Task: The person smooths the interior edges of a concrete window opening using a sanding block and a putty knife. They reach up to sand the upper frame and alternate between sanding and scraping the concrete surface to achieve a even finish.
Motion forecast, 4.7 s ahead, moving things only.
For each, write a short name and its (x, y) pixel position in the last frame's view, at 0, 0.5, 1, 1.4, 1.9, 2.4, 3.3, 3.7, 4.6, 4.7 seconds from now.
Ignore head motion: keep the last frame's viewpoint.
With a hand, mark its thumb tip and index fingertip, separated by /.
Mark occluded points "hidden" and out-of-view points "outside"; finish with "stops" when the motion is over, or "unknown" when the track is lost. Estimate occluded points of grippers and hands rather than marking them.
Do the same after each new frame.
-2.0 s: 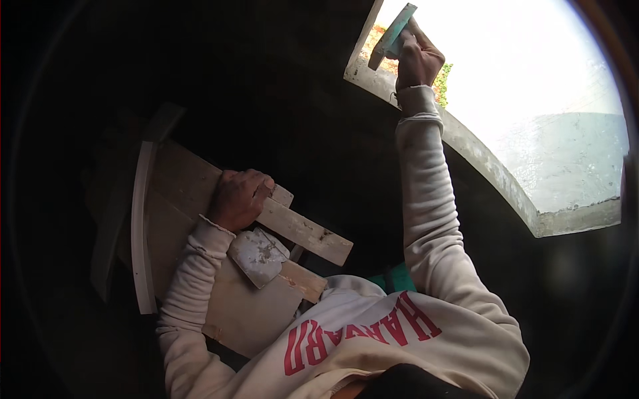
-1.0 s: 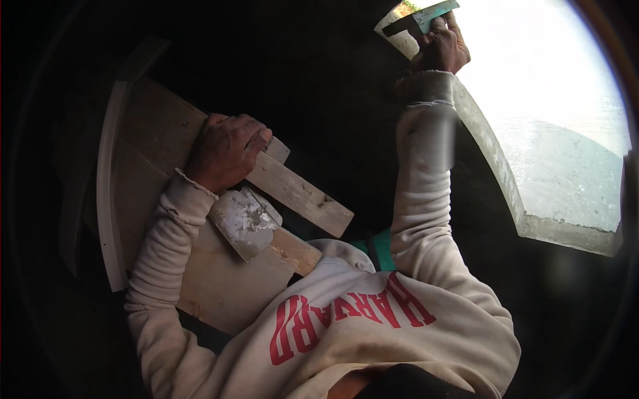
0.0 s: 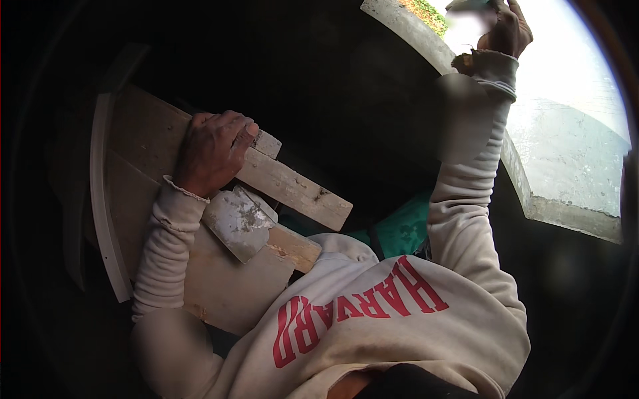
green sanding block: (469, 7) (412, 26) (410, 19) (418, 113) (364, 202) (373, 188) (333, 115) (330, 117) (324, 133) (319, 132)
flat metal putty knife: (241, 222) (241, 222) (241, 222) (241, 222) (241, 222) (241, 220) (320, 154) (342, 127) (317, 105) (317, 112)
left hand: (254, 123)/(249, 119) (253, 122)/(247, 118) (252, 123)/(246, 120) (246, 124)/(244, 119) (251, 125)/(241, 116) (244, 225)/(227, 168) (313, 167)/(312, 140) (330, 132)/(339, 112) (304, 107)/(320, 89) (301, 111)/(322, 93)
right hand: outside (422, 14)/(414, 7) (425, 15)/(425, 18) (429, 104)/(416, 79) (381, 199)/(362, 183) (385, 178)/(372, 158) (347, 105)/(338, 84) (342, 108)/(328, 89) (341, 124)/(330, 100) (342, 124)/(330, 102)

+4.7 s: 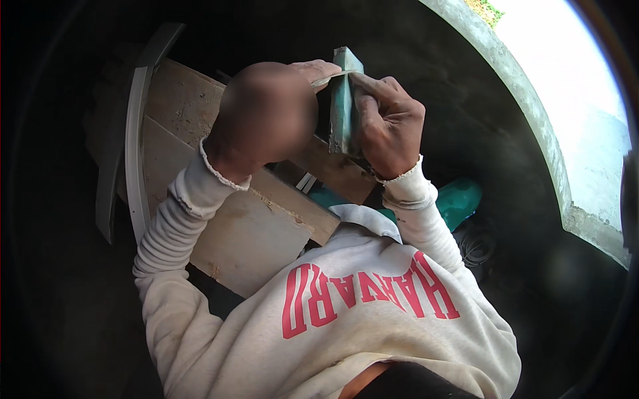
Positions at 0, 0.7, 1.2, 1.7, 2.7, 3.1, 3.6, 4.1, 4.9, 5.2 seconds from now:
green sanding block: (343, 102) (355, 105) (371, 89) (391, 100) (395, 95) (454, 130) (518, 118) (508, 98) (477, 53) (485, 42)
flat metal putty knife: (330, 77) (329, 49) (360, 145) (364, 43) (400, 103) (336, 111) (311, 97) (308, 97) (312, 97) (317, 96)
left hand: (318, 77)/(337, 60) (323, 56)/(334, 40) (339, 145)/(367, 124) (362, 53)/(372, 39) (381, 104)/(396, 94) (329, 112)/(336, 114) (310, 83)/(306, 93) (307, 84)/(304, 93) (315, 80)/(312, 92) (320, 79)/(314, 92)
right hand: (367, 95)/(354, 73) (375, 91)/(360, 73) (389, 78)/(377, 59) (410, 87)/(395, 58) (417, 80)/(401, 58) (473, 117)/(465, 92) (542, 115)/(536, 103) (532, 95)/(526, 81) (495, 50)/(496, 50) (493, 37)/(492, 45)

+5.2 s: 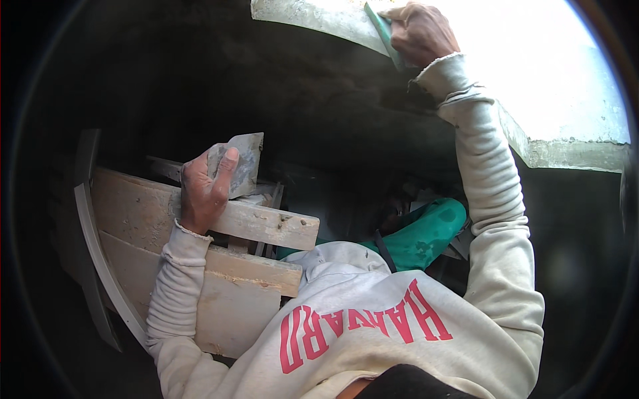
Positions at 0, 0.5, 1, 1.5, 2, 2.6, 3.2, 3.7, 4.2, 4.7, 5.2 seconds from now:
green sanding block: (384, 36) (310, 12) (310, 8) (334, 23) (413, 59) (469, 96) (491, 126) (511, 143) (515, 159) (534, 169) (528, 142)
flat metal putty knife: (238, 166) (250, 156) (248, 157) (244, 160) (236, 165) (233, 163) (226, 165) (227, 165) (220, 167) (212, 170) (211, 171)
left hand: (234, 148)/(236, 160) (238, 143)/(236, 157) (237, 149)/(236, 161) (234, 149)/(236, 160) (232, 150)/(236, 157) (223, 149)/(228, 157) (217, 150)/(223, 160) (216, 151)/(221, 161) (210, 154)/(215, 163) (206, 157)/(207, 159) (204, 158)/(204, 165)
right hand: (391, 26)/(393, 35) (336, 9)/(313, 2) (309, 4)/outside (345, 19)/(323, 12) (427, 51)/(411, 38) (476, 85)/(467, 73) (505, 122)/(500, 110) (520, 137)/(517, 129) (526, 146)/(524, 142) (545, 163)/(543, 151) (549, 122)/(549, 110)

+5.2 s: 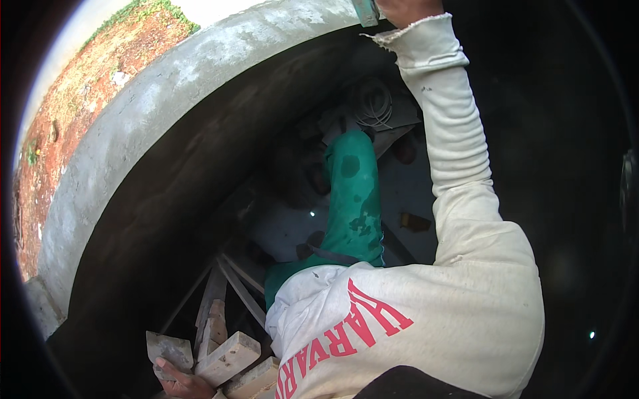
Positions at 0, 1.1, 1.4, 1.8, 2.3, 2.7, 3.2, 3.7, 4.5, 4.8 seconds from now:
green sanding block: (365, 10) (360, 46) (248, 104) (184, 164) (132, 207) (100, 223) (94, 277) (157, 258) hidden hidden
flat metal putty knife: (170, 352) (167, 358) (168, 357) (169, 356) (168, 355) (168, 358) (165, 354) (170, 347) (170, 345) (168, 338)
left hand: (158, 357)/(164, 350) (153, 362)/(165, 357) (154, 362)/(166, 357) (156, 361)/(168, 356) (156, 359)/(164, 354) (156, 361)/(166, 355) (154, 359)/(167, 355) (156, 353)/(171, 349) (154, 351)/(166, 344) (153, 343)/(166, 339)
right hand: outside (370, 46)/(381, 33) (263, 102)/(277, 80) (192, 162)/(197, 146) (138, 217)/(139, 208) (110, 229)/(109, 223) (110, 282)/(105, 286) (163, 260)/(149, 259) unknown

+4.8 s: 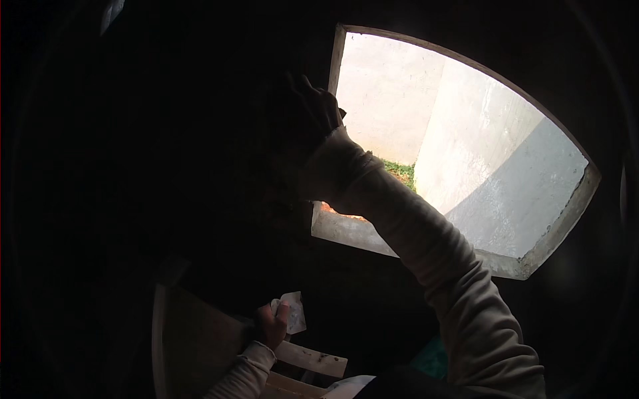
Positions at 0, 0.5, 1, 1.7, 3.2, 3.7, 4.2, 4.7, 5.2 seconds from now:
green sanding block: hidden (357, 86) (543, 117) (584, 146) (533, 156) (529, 174) (450, 336) (441, 374) (447, 376)
left hand: (286, 300)/(285, 311) (281, 298)/(283, 305) (279, 306)/(279, 307) stops
right hand: (279, 124)/(266, 97) (373, 119)/(363, 83) (557, 88)/(551, 78) (593, 130)/(594, 114) (538, 142)/(540, 89) (537, 160)/(544, 113) (462, 331)/(453, 317) (457, 372)/(449, 365) (471, 381)/(453, 366)

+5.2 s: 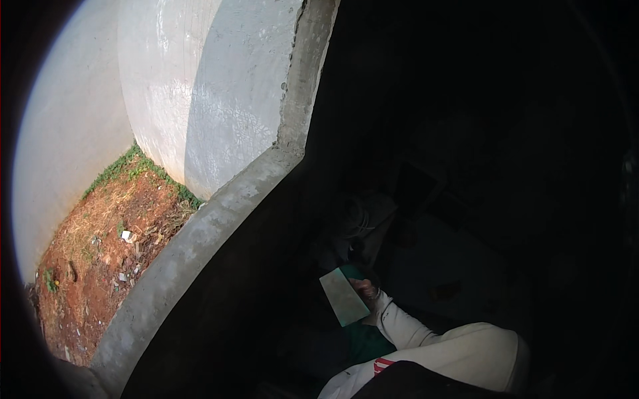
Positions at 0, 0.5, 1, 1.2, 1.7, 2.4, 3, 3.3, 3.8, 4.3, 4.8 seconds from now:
green sanding block: (343, 296) (338, 296) (343, 297) (346, 297) (348, 298) (354, 291) (379, 296) (385, 292) (390, 309) (382, 317) (372, 296)
right hand: (368, 277)/(335, 282) (353, 279)/(339, 278) (363, 276)/(339, 281) (364, 277)/(339, 281) (359, 282)/(340, 280) (373, 273)/(348, 269) (379, 287)/(376, 286) (382, 283)/(383, 281) (387, 301)/(386, 299) (388, 316)/(385, 310) (377, 294)/(375, 289)

